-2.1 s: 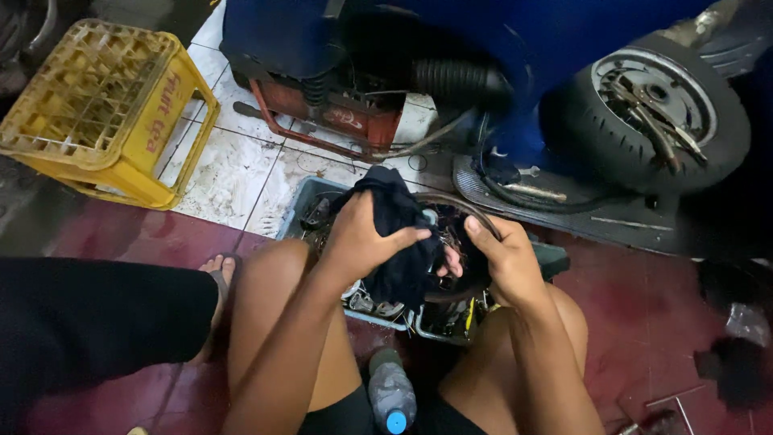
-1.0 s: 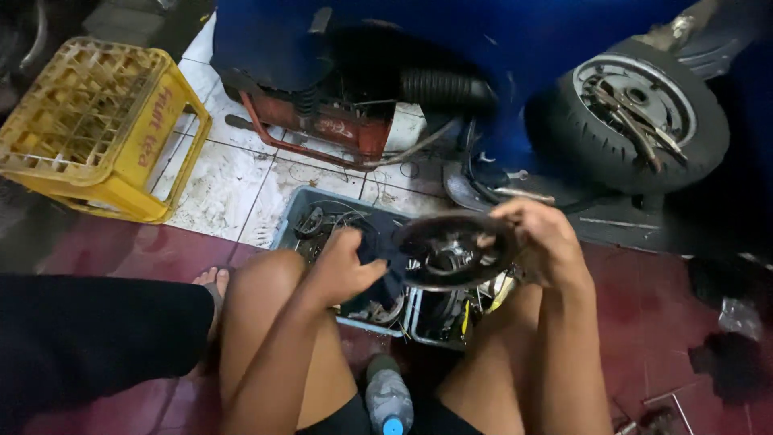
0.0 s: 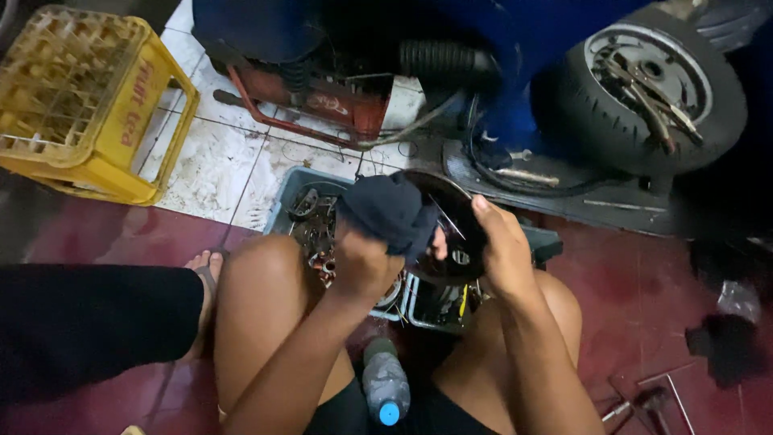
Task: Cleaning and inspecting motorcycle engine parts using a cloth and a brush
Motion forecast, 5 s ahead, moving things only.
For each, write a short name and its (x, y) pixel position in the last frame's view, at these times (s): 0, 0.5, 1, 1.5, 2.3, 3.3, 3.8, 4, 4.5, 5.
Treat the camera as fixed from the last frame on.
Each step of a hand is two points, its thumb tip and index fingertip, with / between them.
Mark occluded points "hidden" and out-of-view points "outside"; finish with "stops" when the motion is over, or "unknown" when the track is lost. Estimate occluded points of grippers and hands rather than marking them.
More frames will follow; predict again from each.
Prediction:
dark cleaning cloth: (389, 213) (411, 225) (393, 220) (395, 233) (402, 262) (383, 247) (334, 208) (346, 195) (412, 272) (357, 211)
round black metal cover plate with holes: (437, 230) (435, 224) (455, 214) (464, 189) (441, 186) (424, 199) (432, 219) (409, 228) (433, 179) (438, 256)
left hand: (414, 245)/(409, 244) (419, 249)/(424, 232) (395, 228)/(385, 208) (365, 223)/(354, 213) (359, 206)/(405, 212) (341, 196)/(358, 215) (282, 167)/(319, 148) (332, 185)/(377, 175) (383, 214)/(406, 230) (375, 215)/(362, 239)
right hand: (461, 200)/(441, 221) (483, 204)/(462, 232) (522, 208)/(499, 240) (552, 190)/(494, 189) (481, 178)/(479, 184) (456, 180)/(441, 190) (467, 190)/(451, 204) (439, 196)/(431, 207) (472, 182)/(454, 180) (462, 211)/(449, 211)

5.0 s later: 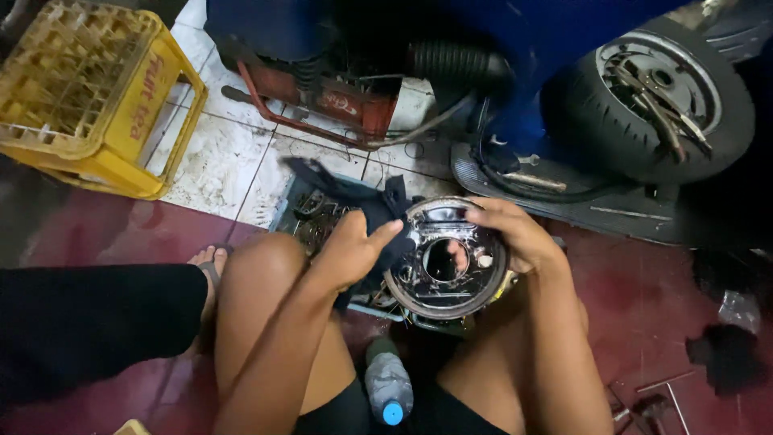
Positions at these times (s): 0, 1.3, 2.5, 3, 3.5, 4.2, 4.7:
dark cleaning cloth: (368, 211) (362, 256) (374, 255) (409, 295) (389, 227) (360, 225) (432, 247)
round black metal cover plate with holes: (447, 257) (435, 230) (457, 308) (456, 235) (448, 268) (419, 265) (434, 275)
left hand: (387, 216)/(373, 239) (367, 222)/(349, 237) (398, 264)/(393, 275) (399, 273)/(400, 286) (433, 278)/(421, 274) (373, 238)/(384, 276) (458, 286)/(445, 268)
right hand: (473, 214)/(459, 214) (485, 198)/(454, 206) (481, 265)/(468, 268) (498, 231)/(492, 239) (482, 241)/(464, 243) (457, 257)/(433, 279) (466, 245)/(452, 255)

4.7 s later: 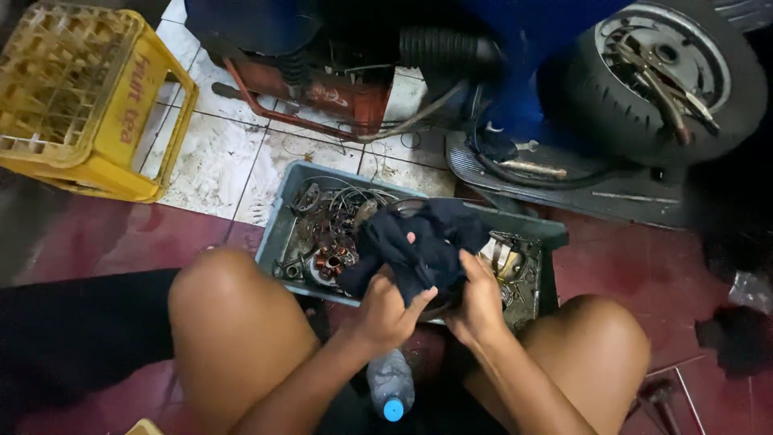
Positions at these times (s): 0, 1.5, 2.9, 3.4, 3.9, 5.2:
dark cleaning cloth: (417, 245) (391, 321) (389, 234) (385, 258) (428, 180) (494, 190)
round black metal cover plate with holes: (423, 272) (424, 241) (429, 232) (427, 252) (385, 245) (296, 256)
left hand: (444, 284)/(432, 265) (361, 217)/(375, 215) (343, 232)/(409, 222) (317, 235)/(388, 227) (349, 243)/(380, 225) (239, 283)/(251, 229)
right hand: (455, 240)/(441, 251) (463, 225)/(436, 212) (391, 265)/(365, 241) (409, 263)/(393, 245) (458, 236)/(440, 212) (514, 162)/(518, 159)

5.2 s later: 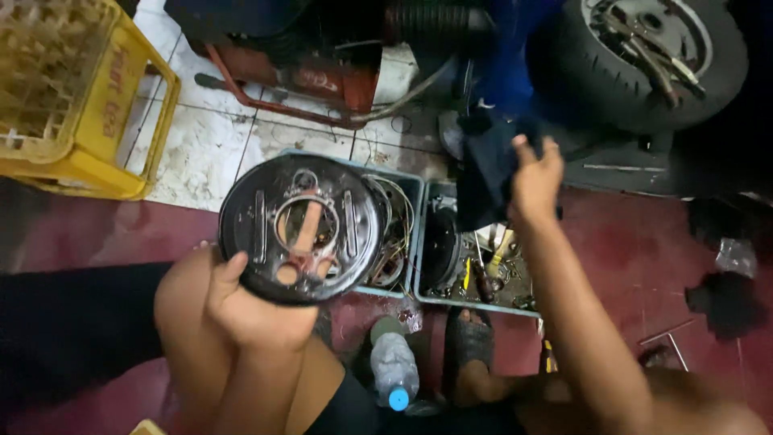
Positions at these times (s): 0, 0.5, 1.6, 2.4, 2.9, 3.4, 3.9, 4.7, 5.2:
dark cleaning cloth: (489, 163) (538, 132) (497, 128) stops
round black metal cover plate with holes: (301, 228) (330, 243) (352, 251) (350, 255) (336, 261) (315, 234) (348, 238) (378, 249) (438, 276)
grey metal flywheel: (440, 248) (440, 248) (444, 239) (442, 242) (435, 247) (481, 250) (481, 284) (468, 293) (466, 292)
left hand: (245, 256)/(253, 204) (277, 263)/(297, 207) (291, 263)/(323, 216) (283, 269)/(322, 224) (281, 275)/(316, 229) (278, 240)/(307, 209) (336, 263)/(344, 225) (372, 287)/(373, 224) (450, 339)/(454, 247)
right hand: (507, 133)/(511, 130) (560, 108)/(573, 97) (441, 245)/(462, 239) (452, 238)/(453, 244) (457, 233)/(461, 247) (507, 260)/(502, 252) (490, 280)/(483, 275) (489, 303)/(481, 304) (476, 282)/(466, 287)

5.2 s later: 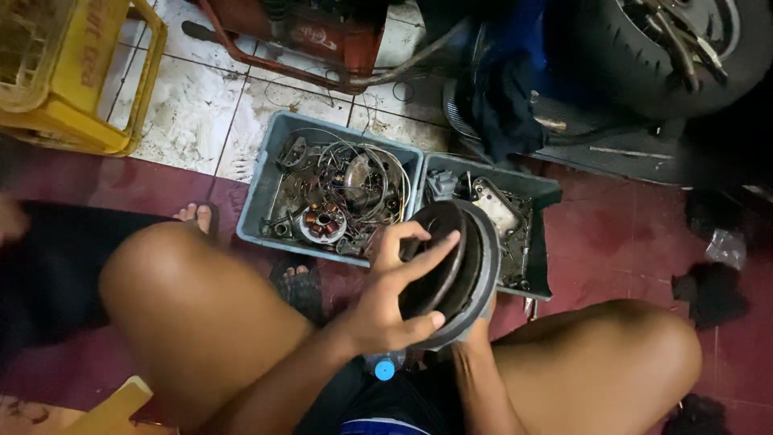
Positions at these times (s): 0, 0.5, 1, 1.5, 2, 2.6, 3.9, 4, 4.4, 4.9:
round black metal cover plate with holes: (434, 263) (438, 265) (434, 266) (414, 261) (388, 252) (385, 251) (436, 230) (441, 229) (502, 207) (523, 234)
grey metal flywheel: (459, 274) (450, 270) (441, 272) (426, 266) (399, 253) (388, 246) (433, 228) (436, 227) (500, 207) (525, 235)
left hand: (441, 327)/(452, 234) (448, 323)/(465, 248) (447, 319)/(458, 241) (400, 227)/(393, 215) (345, 210)/(361, 221) (323, 221)/(341, 224) (386, 244)/(392, 255) (388, 243)/(394, 255) (372, 254)/(375, 246) (396, 279)/(387, 275)
right hand: (470, 265)/(459, 269) (470, 262)/(457, 271) (466, 260)/(450, 264) (452, 252)/(450, 240) (473, 250)/(441, 235) (444, 268)/(434, 265) (487, 240)/(474, 228) (489, 237)/(477, 225) (541, 226)/(533, 224) (555, 235)/(551, 248)

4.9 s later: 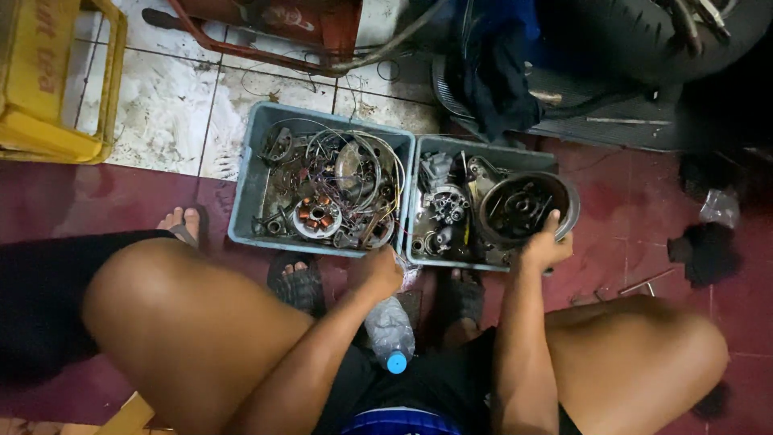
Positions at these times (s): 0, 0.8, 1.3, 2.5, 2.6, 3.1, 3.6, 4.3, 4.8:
left hand: (398, 268)/(389, 264) (398, 274)/(388, 271) (357, 244)/(351, 247) (362, 240)/(357, 237) (372, 236)/(366, 232) (394, 244)/(382, 235) (380, 249)/(371, 232) (352, 216)/(345, 223) (358, 239)/(349, 229)
right hand: (556, 210)/(553, 223) (557, 217)/(558, 223) (539, 226)/(542, 228) (420, 181)/(418, 180) (420, 181)/(416, 180) (441, 197)/(436, 196) (410, 206)/(407, 206) (443, 210)/(440, 209) (476, 203)/(477, 202)

